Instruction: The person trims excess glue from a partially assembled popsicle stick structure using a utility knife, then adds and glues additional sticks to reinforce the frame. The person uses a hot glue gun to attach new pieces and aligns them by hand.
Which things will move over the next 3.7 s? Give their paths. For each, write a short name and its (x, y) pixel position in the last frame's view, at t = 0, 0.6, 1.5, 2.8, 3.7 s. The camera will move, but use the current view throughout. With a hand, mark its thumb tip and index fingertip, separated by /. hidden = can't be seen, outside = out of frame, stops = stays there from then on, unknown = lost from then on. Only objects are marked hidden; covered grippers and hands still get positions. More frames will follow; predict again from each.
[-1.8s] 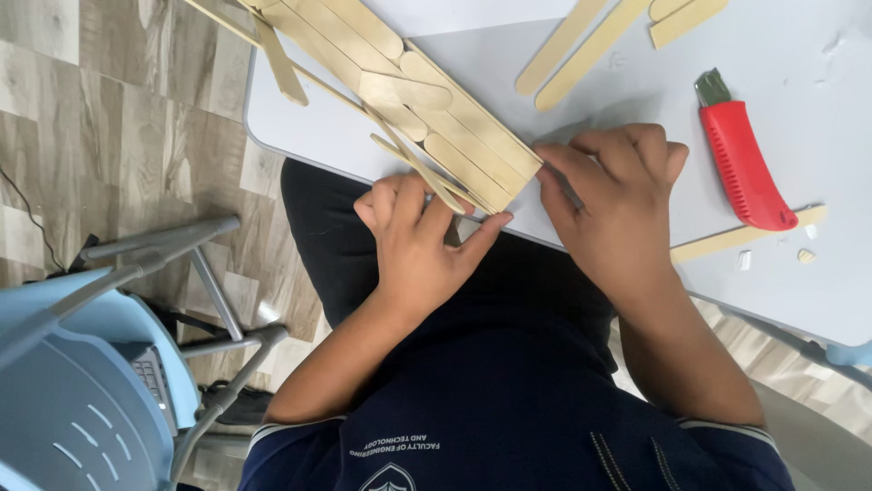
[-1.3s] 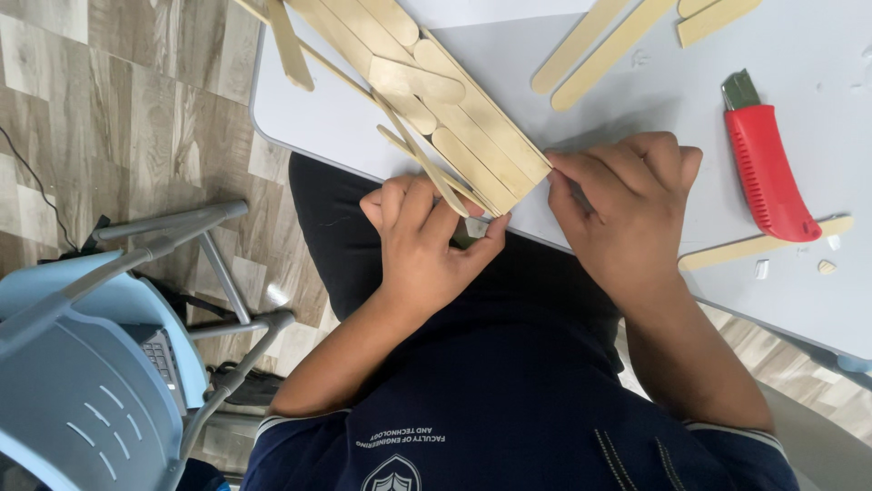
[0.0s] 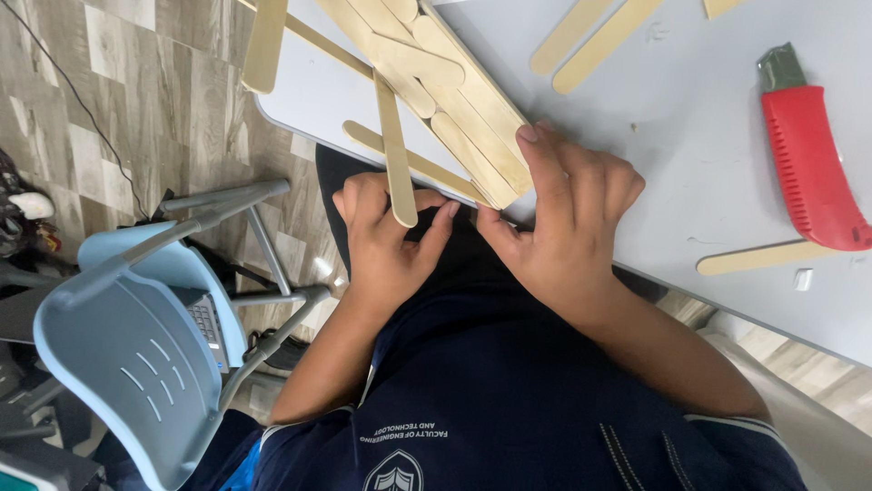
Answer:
popsicle stick bridge structure: (409, 61) (421, 60) (336, 139) (414, 207) (535, 138)
left hand: (455, 210)/(440, 198) (337, 136)/(342, 110) (282, 138)/(294, 85) (406, 263)/(374, 177) (403, 187)/(406, 110)
right hand: (487, 193)/(528, 131) (537, 196)/(607, 100) (732, 264)/(817, 207) (796, 223)/(793, 60) (696, 228)/(682, 37)

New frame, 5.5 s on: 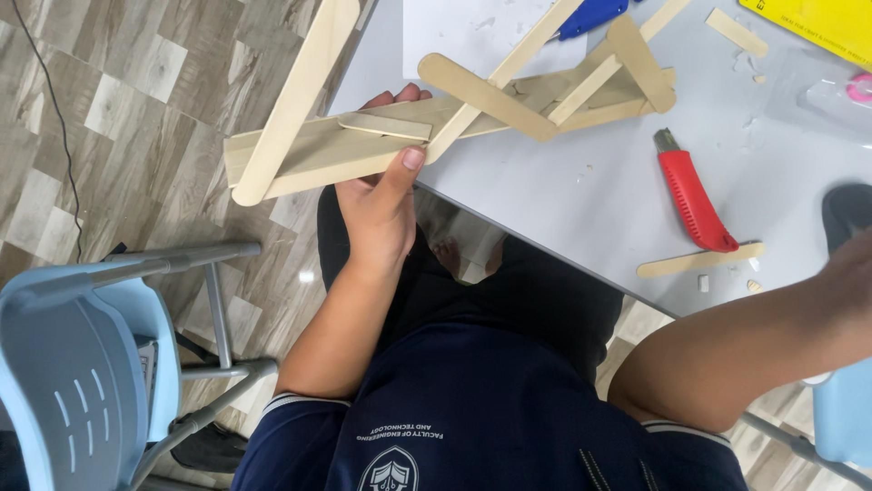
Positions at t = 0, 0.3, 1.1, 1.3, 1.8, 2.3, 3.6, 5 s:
popsicle stick bridge structure: (463, 120) (482, 120) (464, 142) (467, 142) (487, 122) (333, 91) (499, 81) (576, 104)
red utility knife: (691, 195) (691, 195) (680, 190) (821, 177) (711, 167) (761, 158) stops
wooden popsicle stick: (586, 89) (586, 89) (586, 89) (586, 89) (586, 89) (586, 89) (657, 122) (496, 243)
left hand: (418, 149)/(388, 97) (406, 135)/(406, 104) (390, 127)/(402, 118) (385, 126)/(405, 116) (399, 140)/(416, 125) (236, 145)/(269, 110) (389, 126)/(428, 118) (484, 241)/(476, 242)

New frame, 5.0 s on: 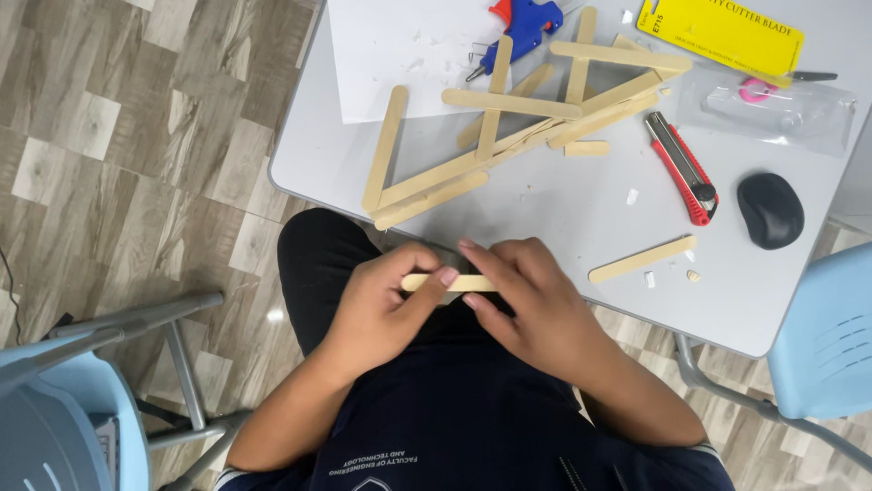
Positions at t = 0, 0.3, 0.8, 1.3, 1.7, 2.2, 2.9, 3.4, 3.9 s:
popsicle stick bridge structure: (518, 140) (518, 140) (536, 140) (546, 152) (548, 151) (549, 150) (544, 157) stops
wooden popsicle stick: (463, 282) (488, 266) (511, 210) (447, 192) (444, 185) (443, 179) (445, 184) (440, 189) (439, 194)
left hand: (451, 279)/(444, 279) (403, 240)/(388, 209) (400, 208)/(390, 199) (409, 231)/(397, 220) (411, 232)/(400, 227) (414, 236)/(401, 233) (402, 208)/(391, 191) (404, 176)/(406, 168) (399, 183)/(404, 170)
right hand: (478, 301)/(472, 245) (552, 258)/(546, 248) (568, 209)/(568, 198) (513, 194)/(518, 191) (513, 193)/(520, 194) (514, 195)/(524, 198) (512, 198)/(524, 199) (510, 203)/(516, 202) (509, 204)/(511, 200)

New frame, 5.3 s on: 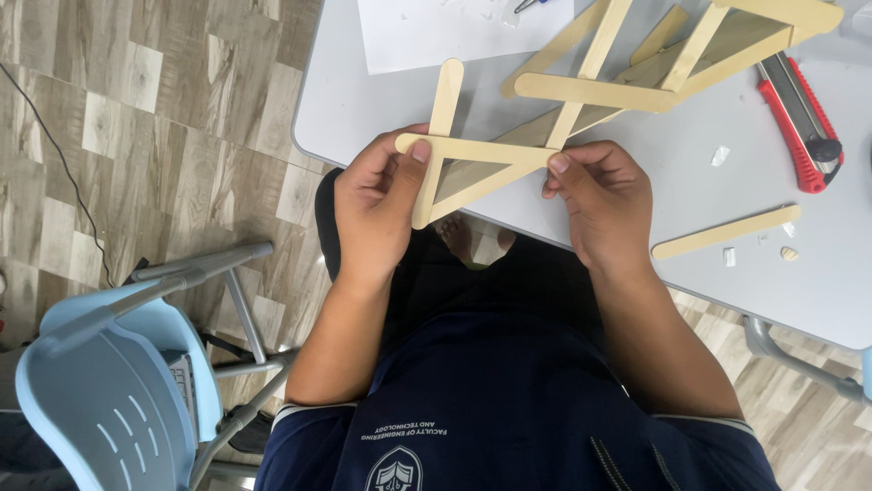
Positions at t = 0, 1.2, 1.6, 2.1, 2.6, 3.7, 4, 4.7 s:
popsicle stick bridge structure: (606, 98) (576, 78) stops
wooden popsicle stick: (478, 151) (564, 280) (393, 175) (393, 2) outside outside outside (310, 98)
blue hot glue gun: (531, 4) (531, 4) (531, 4) outside outside outside outside outside
left hand: (422, 147)/(433, 131) (548, 309)/(536, 262) (388, 189)/(395, 134) (405, 19)/outside outside outside outside (310, 104)/(316, 81)
right hand: (560, 159)/(563, 162) (608, 293)/(617, 281) unknown

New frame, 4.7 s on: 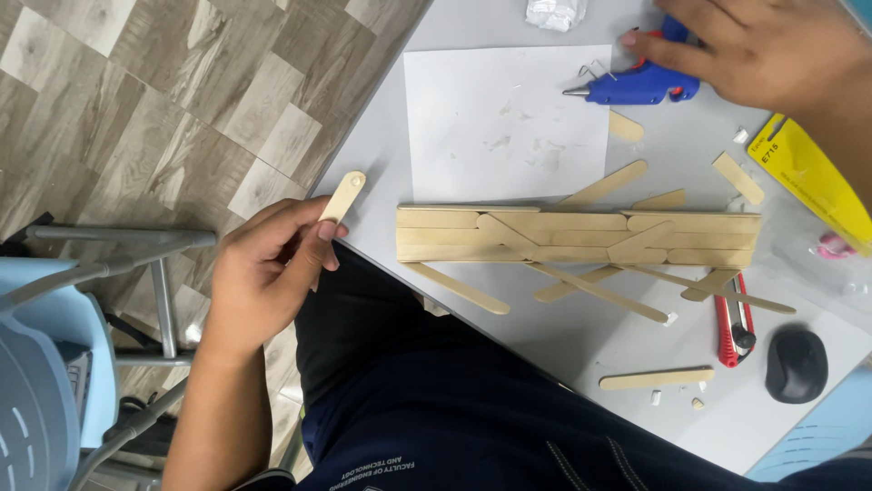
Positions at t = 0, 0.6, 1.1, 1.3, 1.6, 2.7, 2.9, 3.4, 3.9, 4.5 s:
popsicle stick bridge structure: (579, 240) (579, 240) (579, 240) (579, 240) (571, 247) (385, 343) (295, 388) outside (264, 485) (263, 473)
wooden popsicle stick: (331, 221) (429, 391) (464, 465) (512, 463) outside outside outside outside outside outside
left hand: (329, 228)/(340, 205) (427, 415)/(424, 383) outside/(444, 478) (413, 331)/(403, 324) (469, 273)/(480, 203) (463, 480)/(454, 407) outside/(397, 485) outside outside outside
right hand: (702, 49)/(645, 37) (564, 461)/(573, 464) (483, 450)/(473, 441) (538, 459)/(522, 451) outside outside outside outside outside outside

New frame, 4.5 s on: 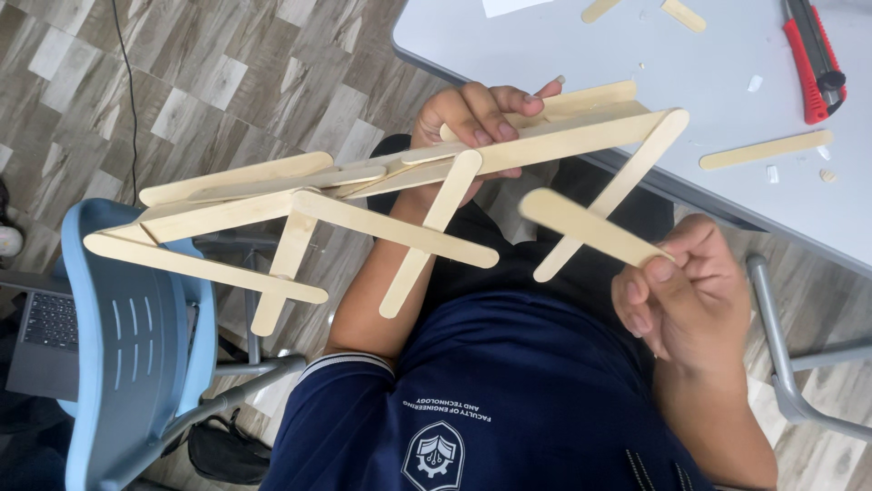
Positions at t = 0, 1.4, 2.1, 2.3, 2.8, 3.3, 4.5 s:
popsicle stick bridge structure: (388, 180) (408, 194) (412, 193) stops
wooden popsicle stick: (599, 232) (549, 222) (547, 223) (548, 221) (545, 222) (539, 224) (535, 224)
left hand: (512, 173)/(481, 155) (486, 171)/(485, 170) (497, 175)/(485, 173) (494, 171)/(486, 173) (502, 170)/(484, 174) (498, 176)/(481, 173) (495, 181)/(480, 171)
right hand: (667, 262)/(668, 262) (619, 252)/(617, 250) (618, 248)/(622, 239) (618, 247)/(624, 236) (617, 247)/(621, 230) (610, 251)/(612, 231) (605, 253)/(612, 230)

